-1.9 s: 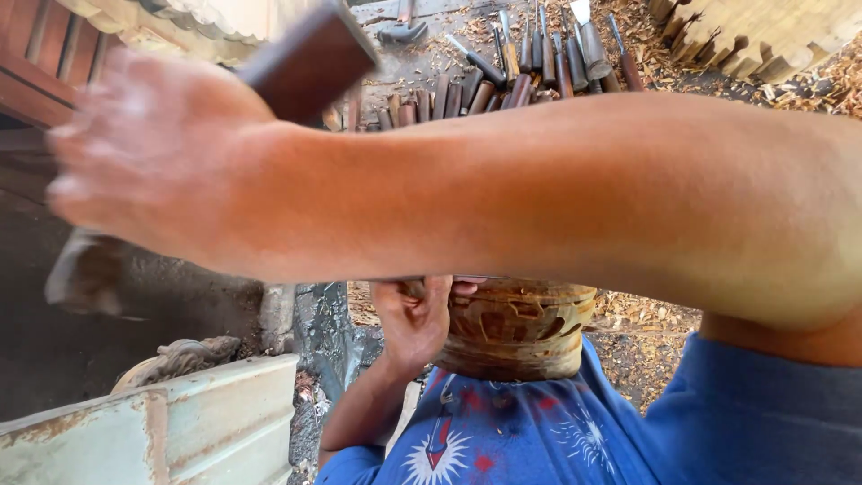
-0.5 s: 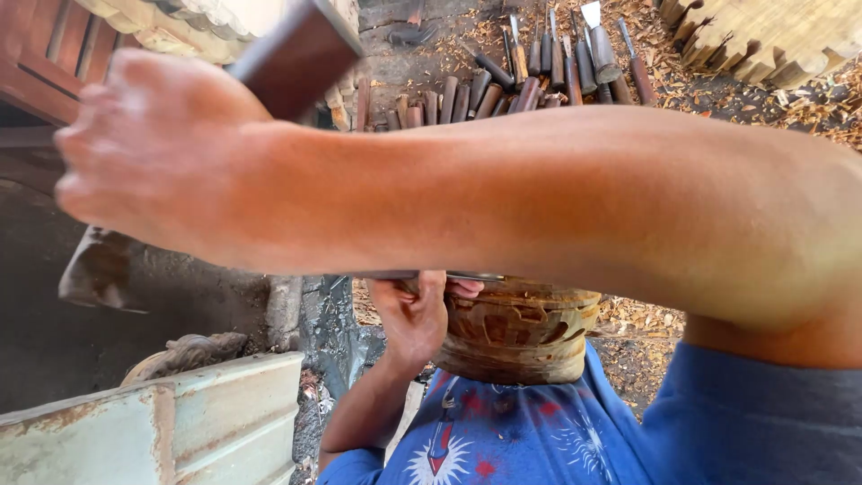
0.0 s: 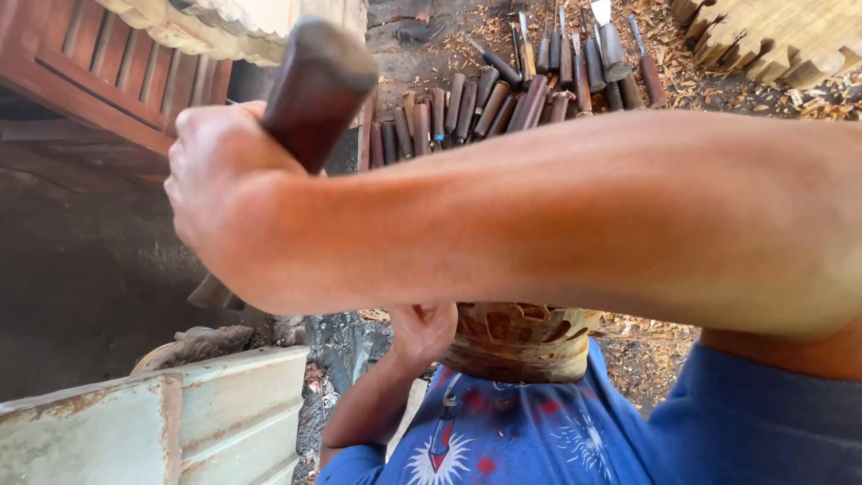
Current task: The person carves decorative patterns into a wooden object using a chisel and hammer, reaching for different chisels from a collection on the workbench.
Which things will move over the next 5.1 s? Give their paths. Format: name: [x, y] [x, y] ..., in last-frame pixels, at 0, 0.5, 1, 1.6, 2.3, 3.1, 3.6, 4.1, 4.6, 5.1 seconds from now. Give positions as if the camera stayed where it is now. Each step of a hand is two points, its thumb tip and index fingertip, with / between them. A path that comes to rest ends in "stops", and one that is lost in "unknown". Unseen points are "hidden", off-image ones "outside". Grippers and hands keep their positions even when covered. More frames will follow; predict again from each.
claw hammer: [256, 209] [149, 205] [174, 193] [244, 197] [212, 186] [332, 183] [563, 216] [688, 261] [687, 264] [708, 248]
gouge chisel with reddish-brown handle: [406, 277] [409, 279] [402, 269] [400, 271] [399, 274] [407, 277] [282, 277] [302, 258] [297, 275] [385, 275]
carved wooden block: [517, 331] [517, 331] [517, 331] [517, 331] [517, 331] [517, 331] [512, 302] [534, 321] [530, 319] [536, 310]
left hand: [430, 275]/[420, 288] [441, 262]/[453, 268] [444, 266]/[457, 271] [451, 263]/[467, 272] [459, 264]/[470, 265] [480, 273]/[474, 269] [316, 256]/[298, 244] [337, 246]/[321, 233] [352, 265]/[329, 253] [453, 287]/[427, 264]
right hand: [302, 217]/[248, 196] [223, 188]/[164, 166] [239, 196]/[181, 171] [258, 199]/[209, 178] [283, 189]/[227, 156] [401, 180]/[344, 154] [541, 269]/[591, 219] [615, 316]/[653, 255] [633, 313]/[647, 279] [648, 285]/[688, 276]

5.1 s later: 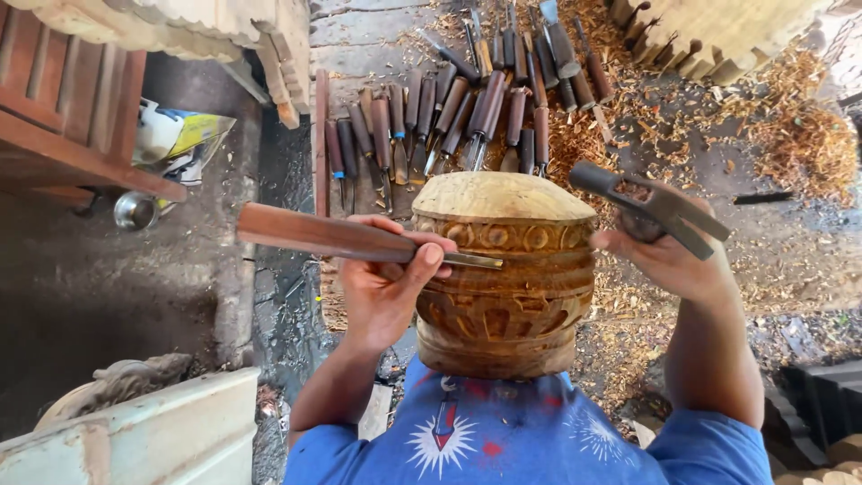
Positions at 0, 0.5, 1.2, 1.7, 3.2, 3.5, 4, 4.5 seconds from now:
claw hammer: [649, 210] [446, 160] [254, 161] [188, 149] [305, 160] [470, 95] [694, 194] [667, 243]
gouge chisel with reddish-brown handle: [361, 240] [372, 233] [389, 253] [367, 247] [384, 263] [241, 271] [363, 228] [328, 188]
left hand: [430, 249]/[402, 229] [446, 241]/[446, 233] [442, 239]/[446, 236] [447, 241]/[456, 247] [468, 259]/[461, 251] [300, 252]/[268, 241] [403, 263]/[396, 263] [362, 224]/[329, 210]
right hand: [601, 245]/[633, 236] [471, 162]/[485, 131] [316, 164]/[278, 127] [272, 150]/[227, 115] [346, 172]/[299, 143] [493, 120]/[498, 92] [653, 205]/[667, 177] [634, 251]/[649, 251]

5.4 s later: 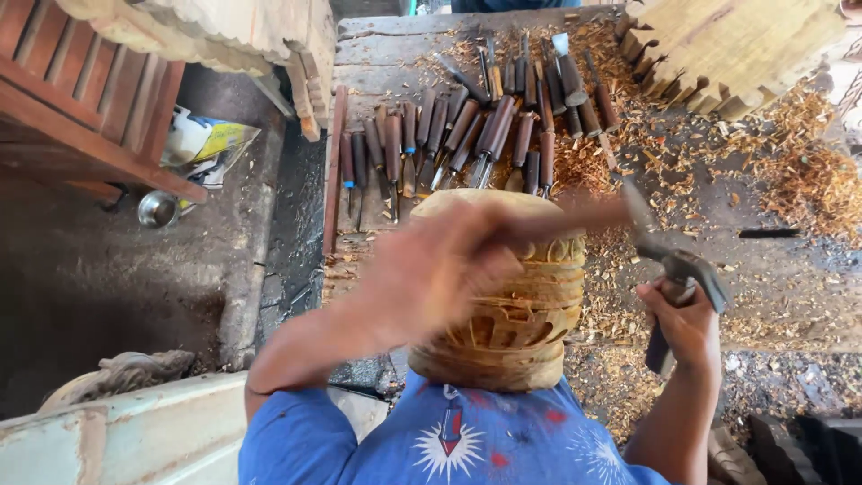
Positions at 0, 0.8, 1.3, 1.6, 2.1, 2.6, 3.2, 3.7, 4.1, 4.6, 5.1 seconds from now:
claw hammer: [677, 283] [641, 311] [638, 304] [637, 308] [639, 307] [637, 306] [768, 312] outside [850, 397] [833, 381] [851, 408]
gouge chisel with reddish-brown handle: [539, 226] [433, 138] [461, 134] [450, 145] stops
narrow chisel with dark brown handle: [498, 133] [498, 133] [498, 133] [498, 133] [549, 141] [510, 67] [645, 371] [701, 343] [671, 346] [662, 349] [651, 348]
left hand: [498, 269]/[493, 229] [445, 152]/[424, 122] [478, 156]/[465, 131] [523, 179]/[508, 178] [523, 183]/[513, 176] [516, 84]/[513, 86] [666, 398]/[662, 348] [692, 373]/[694, 323] [684, 378]/[683, 331] [676, 376]/[687, 328] [669, 378]/[668, 329]
right hand: [641, 289]/[654, 287] [628, 308]/[638, 297] [619, 307]/[640, 293] [620, 319]/[639, 302] [624, 319]/[638, 302] [622, 314]/[634, 310] [714, 289]/[742, 279] [813, 362]/[817, 371] outside outside/[846, 374] [828, 359]/[816, 364]

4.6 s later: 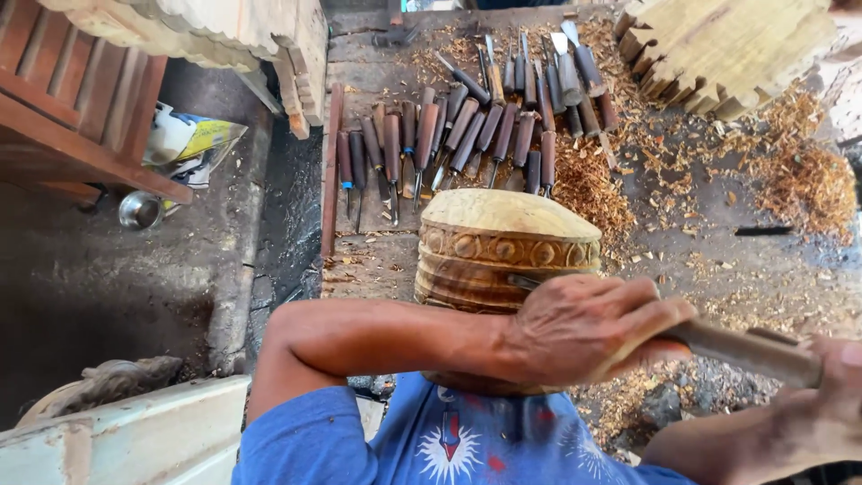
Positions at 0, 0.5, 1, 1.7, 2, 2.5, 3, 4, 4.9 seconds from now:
claw hammer: [815, 357] [831, 381] [820, 385] [838, 376] [822, 365] [799, 360] [799, 372] [793, 352] [827, 390]
narrow chisel with dark brown handle: [694, 335] [684, 333] [674, 331] [683, 330] [679, 408] [677, 341] [653, 332] [651, 336] [655, 327]
left hand: [681, 360]/[690, 312] [674, 362]/[671, 314] [666, 362]/[665, 308] [675, 364]/[667, 312] [662, 425]/[679, 376] [670, 374]/[685, 327] [654, 367]/[655, 318] [650, 372]/[645, 317] [661, 363]/[664, 314]
right hand: [843, 346]/[827, 350] [810, 336]/[798, 341] [799, 343]/[788, 340] [854, 357]/outside [752, 326]/[757, 335] [838, 355]/[837, 361] [769, 335]/[780, 339] [785, 328]/[827, 329] [767, 335]/[760, 338]

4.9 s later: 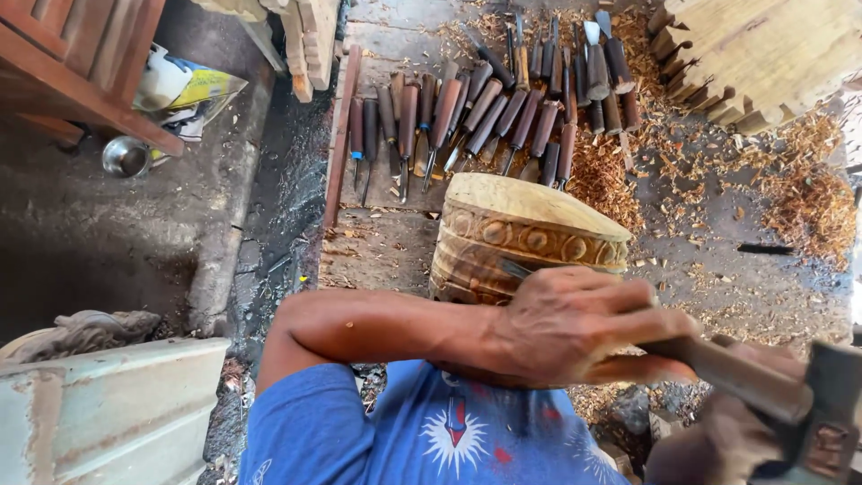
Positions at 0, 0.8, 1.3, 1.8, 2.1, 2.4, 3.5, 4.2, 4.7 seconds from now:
claw hammer: [819, 418] [819, 413] [817, 396] [785, 336] [761, 281] [754, 278] [839, 355] [845, 385] [833, 402]
narrow chisel with dark brown handle: [687, 350] [677, 353] [681, 345] [477, 337] [327, 169] [346, 184] [711, 402] [715, 355] [703, 402]
left hand: [672, 382]/[679, 333] [664, 381]/[672, 332] [666, 380]/[660, 327] [504, 376]/[494, 274] [324, 189]/[356, 180] [346, 199]/[359, 177] [702, 415]/[705, 375] [697, 391]/[699, 338] [703, 440]/[709, 368]
right hand: [764, 359]/[757, 361] [773, 345]/[766, 352] [770, 335]/[765, 343] [728, 312]/[729, 323] [709, 282]/[723, 279] [700, 273]/[717, 284] [778, 326]/[795, 328] [815, 375]/[818, 381] [777, 370]/[786, 372]

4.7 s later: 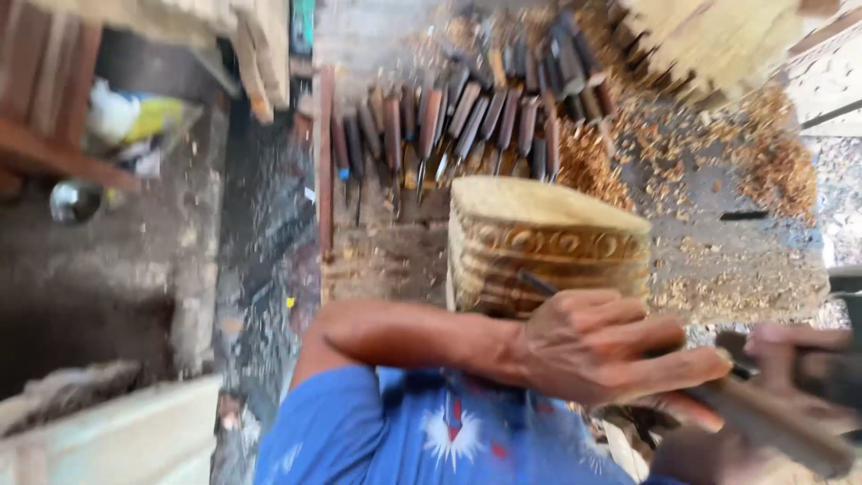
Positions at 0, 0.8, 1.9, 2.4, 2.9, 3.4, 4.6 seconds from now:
claw hammer: [815, 370] [708, 274] [728, 301] [740, 303] [739, 312] [751, 323] [738, 314]
narrow chisel with dark brown handle: [721, 393] outside [533, 152] [528, 56] [409, 98] [465, 75] [465, 75]
carved wooden block: [545, 269] [564, 287] [562, 274] [570, 270] [572, 272] [587, 279] [576, 267]
left hand: [719, 429]/[718, 357] [505, 212]/[502, 199] [496, 216]/[502, 194] [450, 178]/[437, 147] [403, 154]/[380, 126] [486, 147]/[484, 135] [385, 107]/[376, 104]
right hand: [761, 345]/[770, 346] [666, 276]/[672, 264] [653, 304]/[681, 292] [669, 303]/[700, 292] [673, 308]/[700, 300] [684, 313]/[709, 302] [668, 303]/[691, 298]

